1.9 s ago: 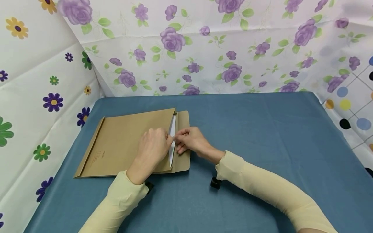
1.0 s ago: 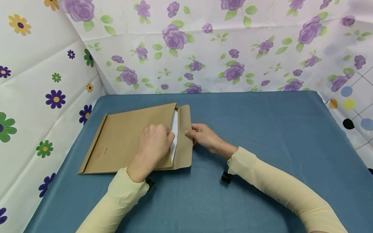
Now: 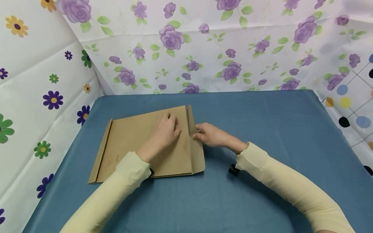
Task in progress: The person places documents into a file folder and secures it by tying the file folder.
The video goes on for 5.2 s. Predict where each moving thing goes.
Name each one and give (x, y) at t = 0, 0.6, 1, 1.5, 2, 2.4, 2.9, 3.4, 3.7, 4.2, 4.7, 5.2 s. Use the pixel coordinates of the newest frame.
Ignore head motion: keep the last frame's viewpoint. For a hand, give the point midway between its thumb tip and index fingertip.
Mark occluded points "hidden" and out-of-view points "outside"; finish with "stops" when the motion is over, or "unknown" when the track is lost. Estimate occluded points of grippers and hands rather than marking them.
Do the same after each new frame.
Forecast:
brown paper file envelope with string tie: (148, 144) (152, 147) (153, 147) (156, 148) (165, 151) (179, 153) (201, 155) (207, 150) (212, 144) (212, 146) stops
left hand: (177, 126) (180, 113) (177, 112) (168, 105) (170, 104) (174, 103) (179, 104) (182, 104) (182, 103) (180, 107) (191, 108) (198, 111)
right hand: (194, 136) (197, 135) (193, 139) (197, 142) (210, 139) (220, 126) (231, 116) (231, 109) (232, 100) (230, 105) (227, 108) (226, 113)

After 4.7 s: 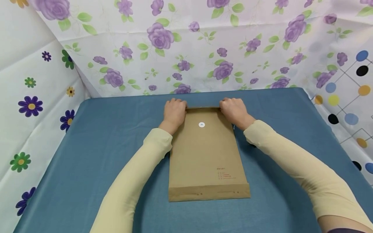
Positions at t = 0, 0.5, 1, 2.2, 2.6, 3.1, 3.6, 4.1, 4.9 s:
left hand: (184, 109) (191, 112) (191, 118) (193, 119) stops
right hand: (220, 108) (218, 113) (222, 122) (209, 130) (205, 128) (204, 128) (201, 130) stops

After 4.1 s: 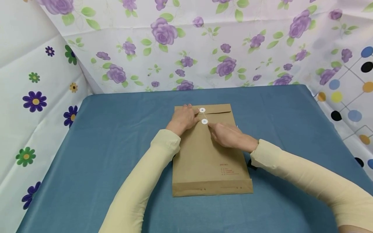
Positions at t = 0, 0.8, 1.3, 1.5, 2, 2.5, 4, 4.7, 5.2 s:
right hand: (207, 127) (204, 126) (203, 132) (201, 130) (196, 118) (197, 113) (199, 107) (195, 107) (199, 107)

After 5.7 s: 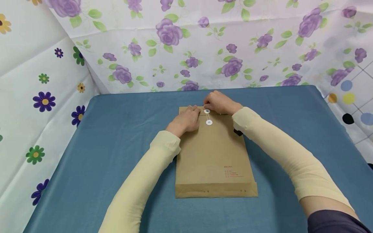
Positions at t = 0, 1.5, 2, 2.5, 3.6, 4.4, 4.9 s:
right hand: (203, 108) (213, 111) (218, 120) (216, 125) (205, 130) (200, 119) (203, 115)

